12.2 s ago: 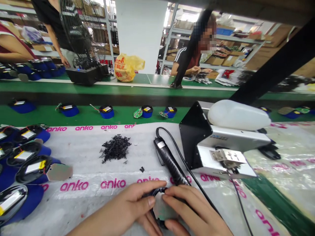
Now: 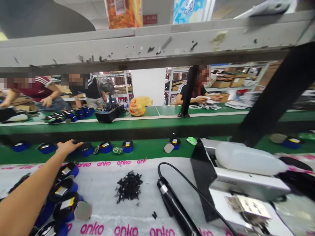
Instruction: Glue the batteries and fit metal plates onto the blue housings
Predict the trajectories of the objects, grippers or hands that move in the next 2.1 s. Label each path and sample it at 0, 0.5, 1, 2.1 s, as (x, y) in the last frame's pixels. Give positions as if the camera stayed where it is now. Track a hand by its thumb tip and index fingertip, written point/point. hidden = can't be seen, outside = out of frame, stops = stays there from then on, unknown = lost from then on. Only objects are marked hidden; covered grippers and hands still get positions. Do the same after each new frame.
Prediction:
blue round housing with battery: hidden (83, 161) outside outside
metal plate with green circuit board: hidden (74, 143) (160, 214) (152, 214)

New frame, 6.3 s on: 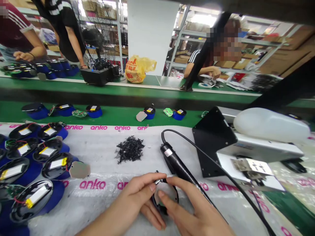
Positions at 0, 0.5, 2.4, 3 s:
metal plate with green circuit board: (164, 195) (162, 197) (169, 199) (168, 199)
left hand: (162, 182)/(166, 176) (170, 183)/(165, 178) (178, 195)/(165, 189) (174, 195)/(163, 188)
right hand: (172, 218)/(158, 194) (175, 200)/(161, 190) unknown

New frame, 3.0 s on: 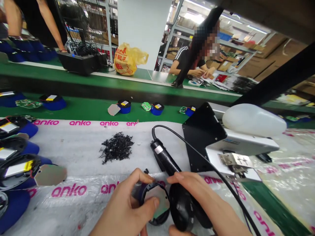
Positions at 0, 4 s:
blue round housing with battery: (153, 203) (185, 202)
black round cover: (181, 206) (194, 204)
black electric screwdriver: (172, 169) outside
left hand: (163, 197)/(151, 188) outside/(196, 184)

